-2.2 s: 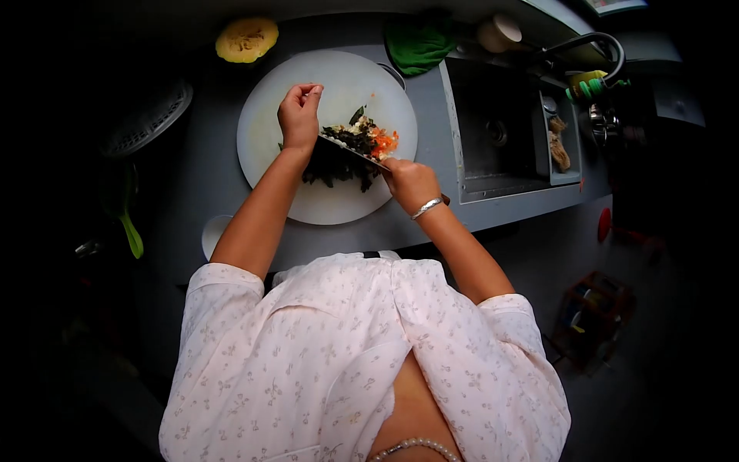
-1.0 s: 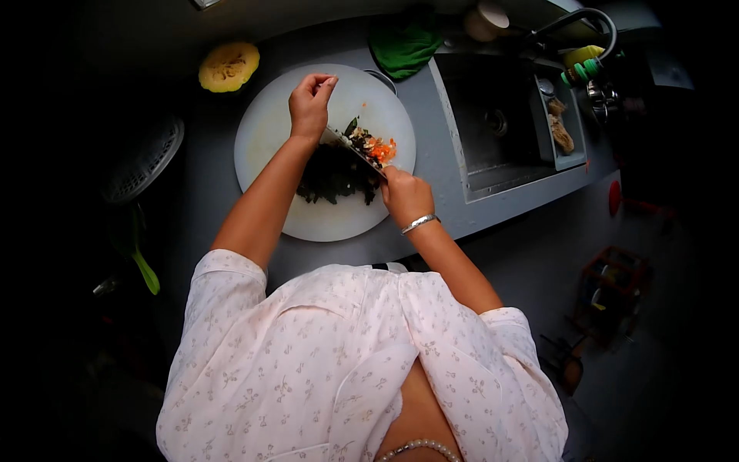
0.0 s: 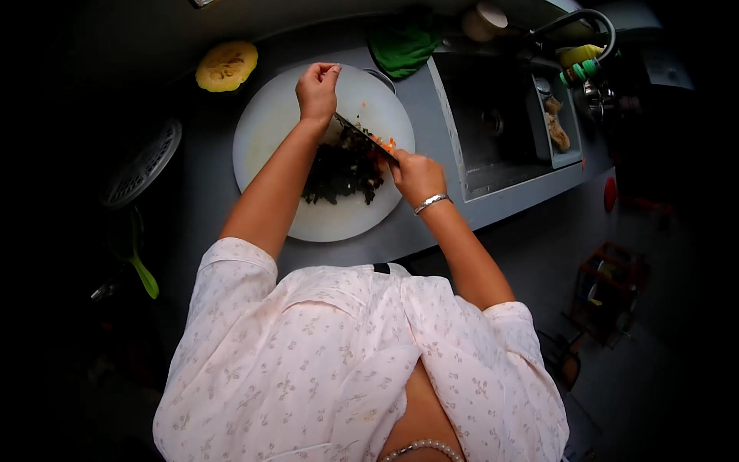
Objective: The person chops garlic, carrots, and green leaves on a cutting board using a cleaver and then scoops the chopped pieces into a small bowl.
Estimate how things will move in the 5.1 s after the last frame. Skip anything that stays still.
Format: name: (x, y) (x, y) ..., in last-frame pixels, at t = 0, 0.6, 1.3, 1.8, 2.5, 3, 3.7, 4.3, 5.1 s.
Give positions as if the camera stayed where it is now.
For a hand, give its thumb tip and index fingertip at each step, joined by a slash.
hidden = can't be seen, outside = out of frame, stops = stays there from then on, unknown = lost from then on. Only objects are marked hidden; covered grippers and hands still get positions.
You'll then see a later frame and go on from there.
steel cleaver: (364, 135) (375, 134) (320, 172) (320, 181) (324, 191) (337, 202) (316, 176) (329, 185) (336, 190)
pile of chopped greens, garlic and carrot: (345, 166) (350, 164) (322, 170) stops
left hand: (339, 67)/(337, 70) (364, 65)/(361, 67) (282, 99)/(282, 100) (268, 117)/(269, 115) (260, 140)/(261, 139) (272, 175)/(275, 174) (249, 165)/(251, 166) (263, 172)/(263, 172) (270, 174)/(272, 174)
right hand: (393, 162)/(398, 161) (402, 167)/(407, 168) (360, 198)/(364, 196) (358, 195)/(363, 193) (363, 198)/(372, 194) (379, 194)/(387, 187) (359, 156)/(361, 152) (374, 167)/(376, 163) (382, 166)/(384, 163)

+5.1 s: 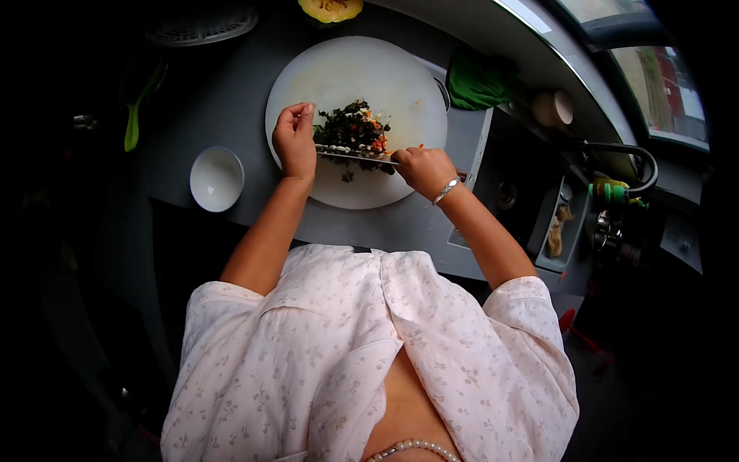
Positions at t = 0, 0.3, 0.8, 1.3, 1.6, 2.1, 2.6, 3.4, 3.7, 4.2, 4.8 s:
steel cleaver: (352, 156) (362, 176) (352, 148) (347, 129) (343, 126) (343, 140) (357, 125) (344, 133) (310, 120) (343, 127) (363, 116)
left hand: (308, 105)/(309, 107) (314, 131)/(314, 131) (292, 116)/(293, 117) (302, 93)/(300, 95) (295, 83)/(294, 85) (302, 87)/(302, 90) (350, 59)/(348, 61) (344, 62)/(344, 64) (336, 43)/(336, 44) (368, 60)/(367, 62) (376, 48)/(374, 51)
right hand: (403, 163)/(405, 162) (407, 178)/(414, 176) (395, 143)/(402, 139) (391, 130)/(395, 127) (386, 135)/(394, 128) (386, 149)/(392, 148) (382, 152)/(392, 158) (368, 171)/(372, 168) (317, 168)/(325, 160) (350, 177)/(357, 170) (379, 165)/(385, 157)

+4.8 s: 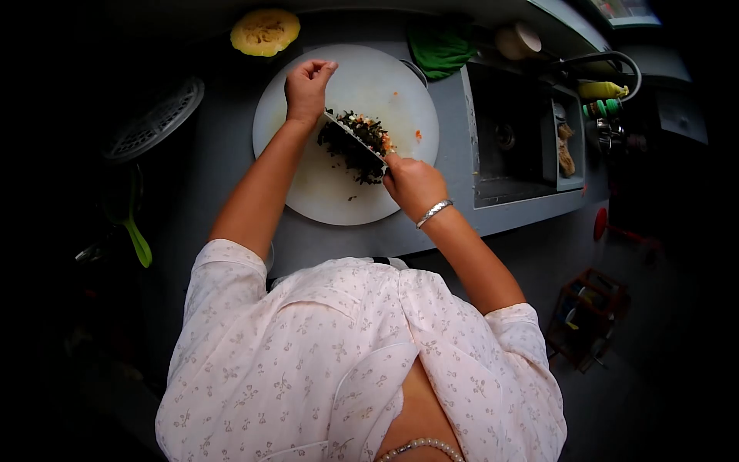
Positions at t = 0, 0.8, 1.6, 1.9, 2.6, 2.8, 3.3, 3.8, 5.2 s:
steel cleaver: (354, 135) (354, 155) (361, 139) (353, 142) (347, 162) (351, 155) (355, 150) (359, 141) (354, 143)
left hand: (334, 62)/(333, 65) (331, 81)/(327, 85) (341, 66)/(337, 71) (330, 70)/(328, 75) (317, 95)/(315, 96) (324, 81)/(321, 84) (328, 77)/(325, 81) (330, 72)/(328, 77) (320, 70)/(317, 76)
right hand: (390, 175)/(391, 165) (382, 186)/(388, 184) (393, 170)/(396, 165) (388, 178)/(395, 176) (383, 194)/(387, 195) (389, 185)/(394, 184) (391, 179)/(396, 178) (392, 168)/(396, 167) (392, 170)/(398, 170)

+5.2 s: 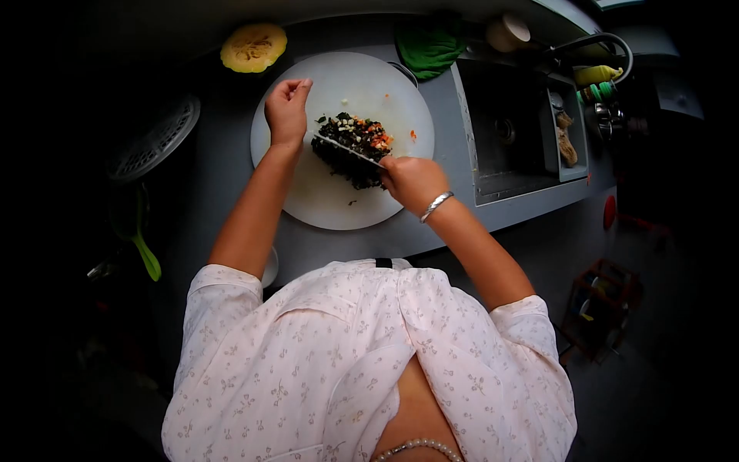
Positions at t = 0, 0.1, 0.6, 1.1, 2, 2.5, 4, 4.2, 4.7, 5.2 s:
steel cleaver: (348, 150) (342, 156) (339, 167) (340, 177) (352, 146) (357, 127) (356, 145) (355, 141) (358, 126) (367, 122)
left hand: (308, 81)/(306, 87) (308, 89)/(307, 95) (302, 99)/(300, 102) (301, 110)/(300, 113) (306, 82)/(306, 87) (320, 69)/(319, 74) (318, 83)/(317, 88) (317, 71)/(315, 77) (320, 57)/(319, 64) (331, 51)/(331, 57)
right hand: (387, 174)/(393, 173) (382, 176)/(388, 177) (382, 187)/(386, 188) (380, 195)/(384, 195) (394, 161)/(401, 160) (396, 149)/(400, 147) (395, 166)/(400, 165) (397, 159)/(401, 155) (403, 147)/(409, 145) (404, 140)/(409, 138)

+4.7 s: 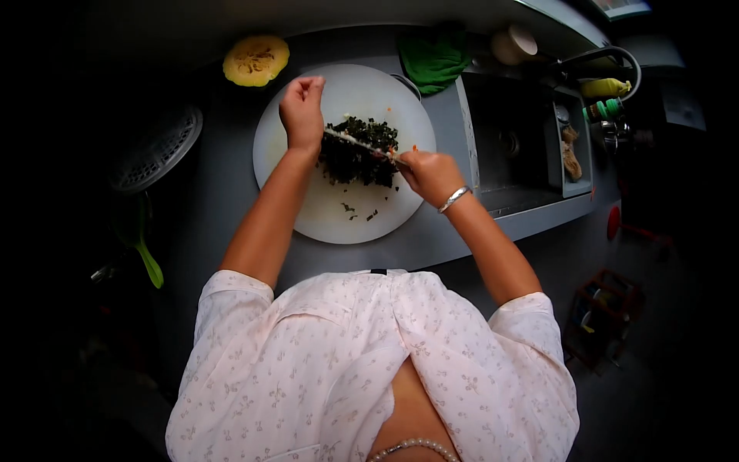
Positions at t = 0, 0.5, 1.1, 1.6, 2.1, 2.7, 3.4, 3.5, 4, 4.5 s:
steel cleaver: (358, 142) (368, 136) (376, 138) (370, 116) (344, 164) (341, 172) (342, 184) (347, 181) (348, 194) (359, 198)
pile of chopped greens, garlic and carrot: (359, 151) (359, 151) (356, 149) (351, 166) stops
left hand: (321, 70)/(319, 77) (332, 65)/(331, 70) (307, 124)/(310, 119) (282, 143)/(283, 136) (293, 108)/(298, 105) (286, 111)/(289, 109) (282, 133)/(285, 134) (284, 133)/(286, 134) (281, 154)/(281, 153) (295, 173)/(297, 171)
right hand: (403, 163)/(409, 161) (405, 156)/(410, 153) (407, 187)/(411, 186) (405, 158)/(410, 157) (391, 186)/(393, 183) (386, 191)/(387, 188) (390, 194)/(394, 191) (390, 191)/(392, 187) (397, 197)/(396, 195) (403, 193)/(409, 187)

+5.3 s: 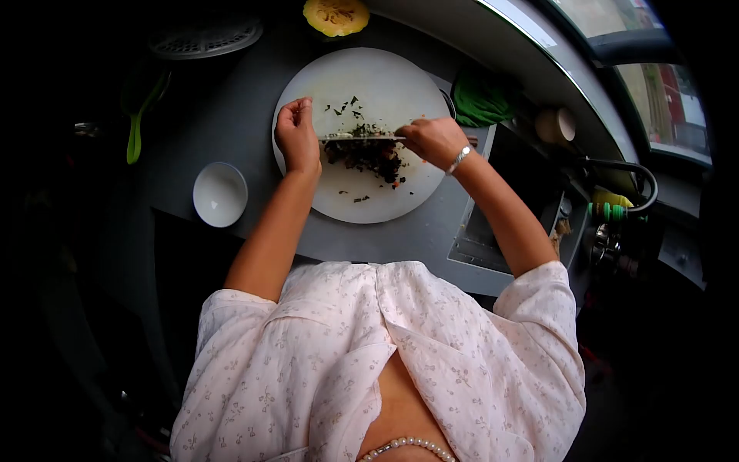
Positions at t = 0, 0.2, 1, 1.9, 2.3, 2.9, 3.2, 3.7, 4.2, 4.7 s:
steel cleaver: (360, 137) (370, 156) (365, 173) (357, 175) (355, 183) (334, 182) (365, 151) (378, 142) (360, 129) (377, 145)
small white bowl: (221, 194) (221, 194) (221, 194) (221, 194) (221, 194) (221, 194) (221, 194) (222, 191) (239, 172) (240, 171)
left hand: (306, 100)/(308, 104) (322, 104)/(325, 107) (323, 117)/(325, 116) (317, 126)/(319, 126) (311, 124)/(313, 124) (289, 132)/(290, 128) (256, 154)/(246, 143) (205, 210)/(190, 210) (215, 191)/(217, 186) (216, 194)/(206, 184)
right hand: (405, 140)/(410, 139) (420, 169)/(423, 168) (410, 189)/(409, 187) (404, 190)/(405, 190) (401, 200)/(402, 198) (376, 209)/(385, 210) (407, 192)/(414, 194) (414, 180)/(420, 179) (404, 154)/(411, 154) (420, 176)/(421, 170)

